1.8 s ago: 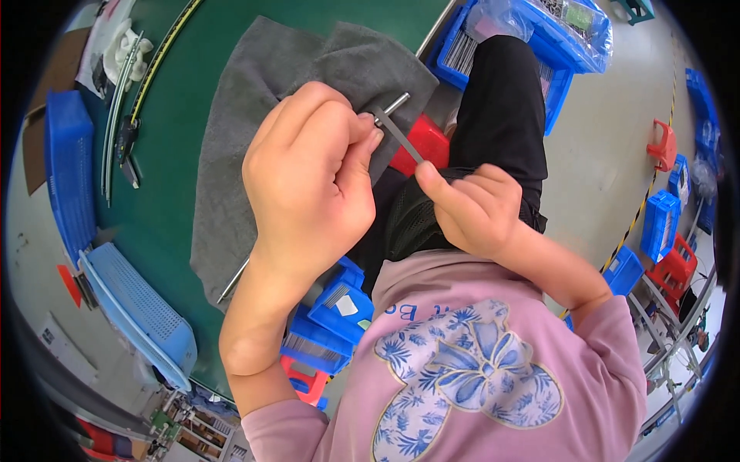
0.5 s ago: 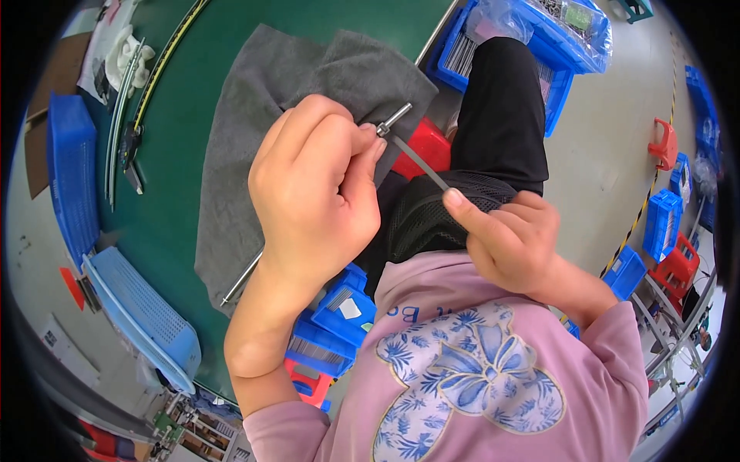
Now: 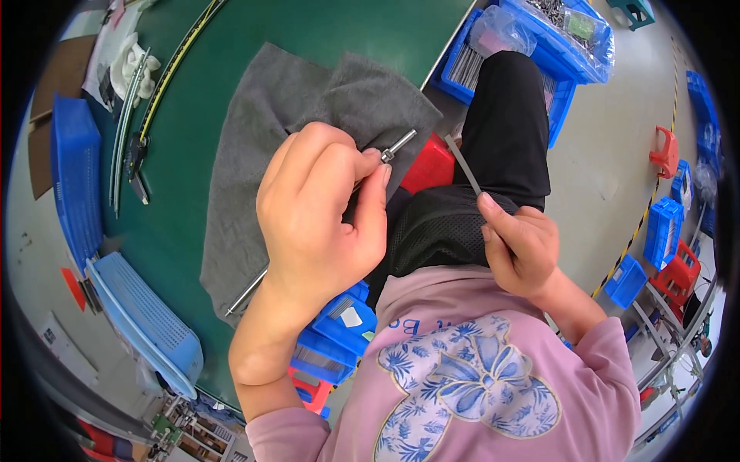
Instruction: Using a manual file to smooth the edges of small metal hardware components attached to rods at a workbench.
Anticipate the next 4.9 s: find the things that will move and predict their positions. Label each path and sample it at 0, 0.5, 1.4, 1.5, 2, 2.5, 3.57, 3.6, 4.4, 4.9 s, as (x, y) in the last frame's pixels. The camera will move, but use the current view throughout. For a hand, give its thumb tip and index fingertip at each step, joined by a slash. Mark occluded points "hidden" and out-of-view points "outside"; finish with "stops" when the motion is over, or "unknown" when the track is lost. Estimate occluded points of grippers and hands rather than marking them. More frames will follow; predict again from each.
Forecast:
flat metal hand file: (471, 177) (465, 175) (497, 123) (495, 122) (520, 126) (384, 72) (449, 90) (447, 96) (451, 134) (410, 172)
steel rod with collar fitting: (318, 217) (315, 219) (60, 227) (95, 211) (135, 131) hidden hidden hidden hidden hidden
steel rod with collar fitting: hidden hidden hidden hidden hidden (155, 287) (291, 201) (293, 198) (306, 217) (309, 210)
left hand: (373, 171)/(364, 173) (373, 172)/(366, 172) (62, 168)/(57, 178) (88, 110)/(79, 117) (137, 90)/(130, 97) (136, 277)/(136, 275) (291, 218)/(290, 205) (289, 214)/(288, 202) (373, 175)/(374, 165) (380, 169)/(377, 157)
right hand: (491, 224)/(480, 194) (483, 226)/(471, 196) (503, 168)/(500, 133) (502, 166)/(500, 132) (514, 141)/(515, 104) (442, 102)/(402, 79) (475, 165)/(466, 118) (472, 166)/(463, 121) (475, 193)/(465, 159) (445, 221)/(430, 191)

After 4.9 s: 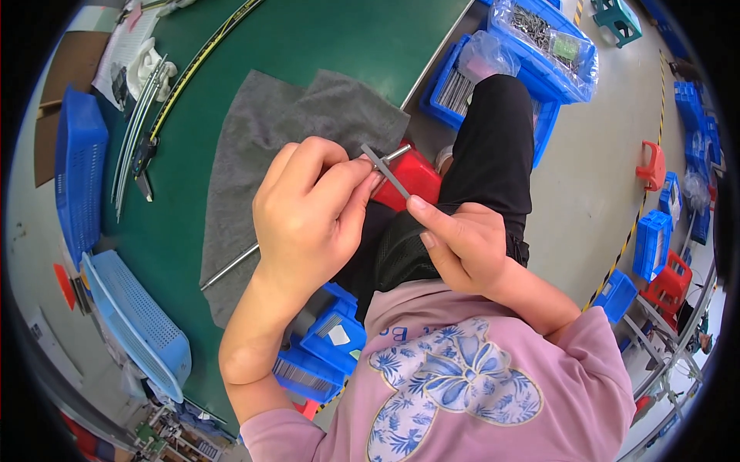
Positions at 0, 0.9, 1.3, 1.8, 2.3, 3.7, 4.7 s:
flat metal hand file: (395, 182) (425, 160) (452, 98) (369, 135) (369, 127) (396, 67) (389, 150)
steel rod with collar fitting: (304, 213) (305, 213) (304, 218) (307, 230) (309, 231) (305, 217) (298, 212)
left hand: (368, 179)/(366, 166) (365, 178)/(364, 168) (363, 182)/(365, 172) (373, 200)/(372, 193) (374, 202)/(374, 195) (365, 180)/(362, 176) (357, 164)/(354, 158)
right hand: (428, 229)/(412, 198) (441, 214)/(434, 179) (435, 179)/(424, 137) (416, 185)/(407, 174) (423, 186)/(413, 176) (405, 127)/(411, 114) (430, 202)/(415, 173)

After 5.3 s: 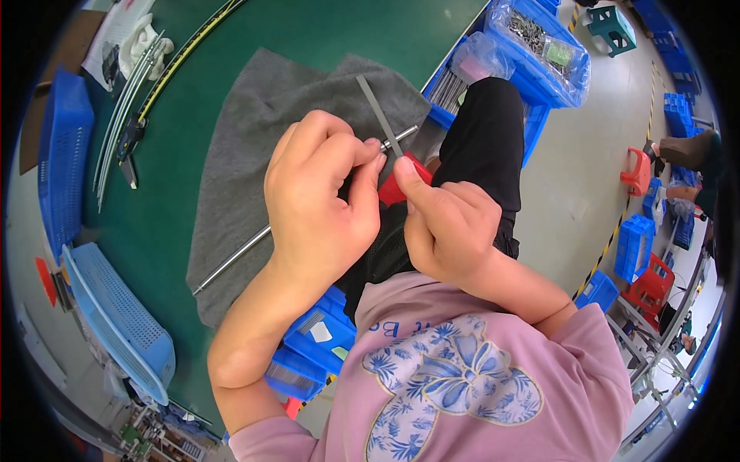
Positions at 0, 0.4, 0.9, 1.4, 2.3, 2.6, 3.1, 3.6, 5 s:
flat metal hand file: (386, 127) (405, 165) (384, 128) (390, 141) (405, 163) (406, 162) (390, 138) (383, 123) (413, 159)
right hand: (423, 202)/(406, 171) (434, 213)/(414, 187) (437, 215)/(405, 173) (436, 203)/(418, 172) (451, 219)/(418, 185) (451, 222)/(415, 185) (427, 211)/(402, 177) (418, 192)/(400, 170) (455, 219)/(422, 184)

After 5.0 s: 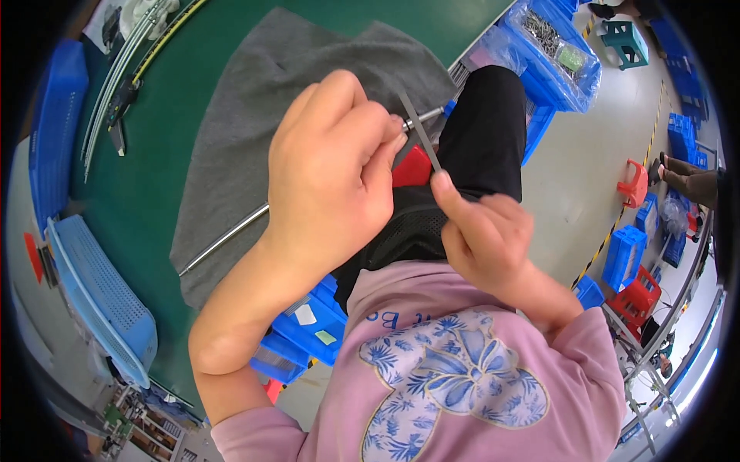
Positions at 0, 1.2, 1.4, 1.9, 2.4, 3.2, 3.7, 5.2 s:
flat metal hand file: (424, 139) (418, 156) (401, 126) (411, 150) (452, 152) (411, 134) (410, 135) (391, 109)
right hand: (461, 205)/(433, 165) (444, 203)/(428, 177) (435, 195)/(416, 164) (436, 211)/(419, 174) (463, 199)/(459, 189) (431, 176)/(420, 185) (428, 177)/(420, 182) (414, 180)/(417, 174)

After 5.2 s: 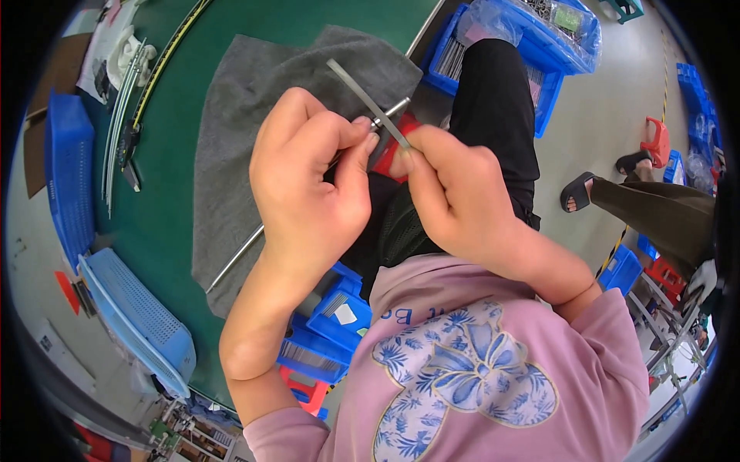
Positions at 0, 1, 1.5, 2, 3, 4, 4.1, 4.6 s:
flat metal hand file: (375, 109) (402, 144) (382, 122) (386, 127) (390, 135) (397, 147) (366, 105) (396, 142)
right hand: (410, 175)/(412, 169) (417, 174)/(412, 177) (411, 173)/(409, 171) (425, 170)/(416, 173) (412, 170)/(408, 173) (415, 178)/(411, 176) (406, 161)/(400, 158) (415, 172)/(413, 172)

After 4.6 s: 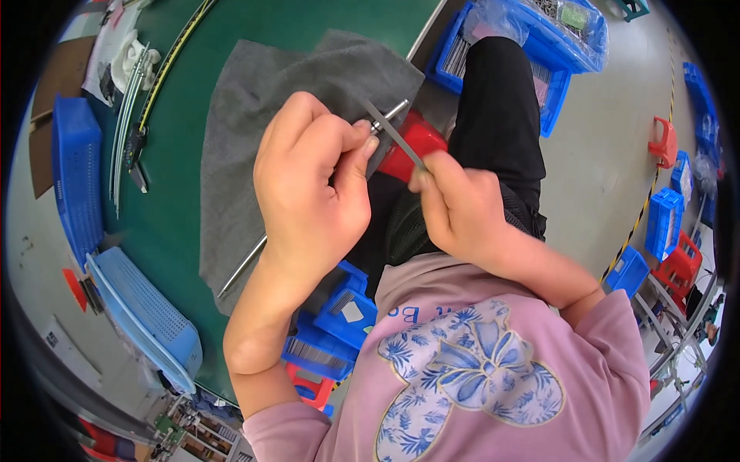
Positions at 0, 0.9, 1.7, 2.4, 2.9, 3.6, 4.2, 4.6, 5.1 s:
flat metal hand file: (401, 142) (435, 150) hidden hidden hidden (328, 34) (271, 85) stops
steel rod with collar fitting: (310, 192) (310, 189) (328, 113) (324, 92) (332, 77) (316, 206) (315, 205) (329, 205) (326, 205)
left hand: (365, 141)/(353, 145) (370, 141)/(359, 141) (436, 74)/(420, 61) (435, 57)/(420, 38) (443, 62)/(433, 37) (399, 143)/(389, 140) (398, 133)/(388, 130) (414, 137)/(399, 137) (412, 136)/(396, 135)
right hand: (420, 173)/(418, 172) (448, 192)/(446, 191) outside outside outside (350, 30)/(355, 31) outside outside unknown

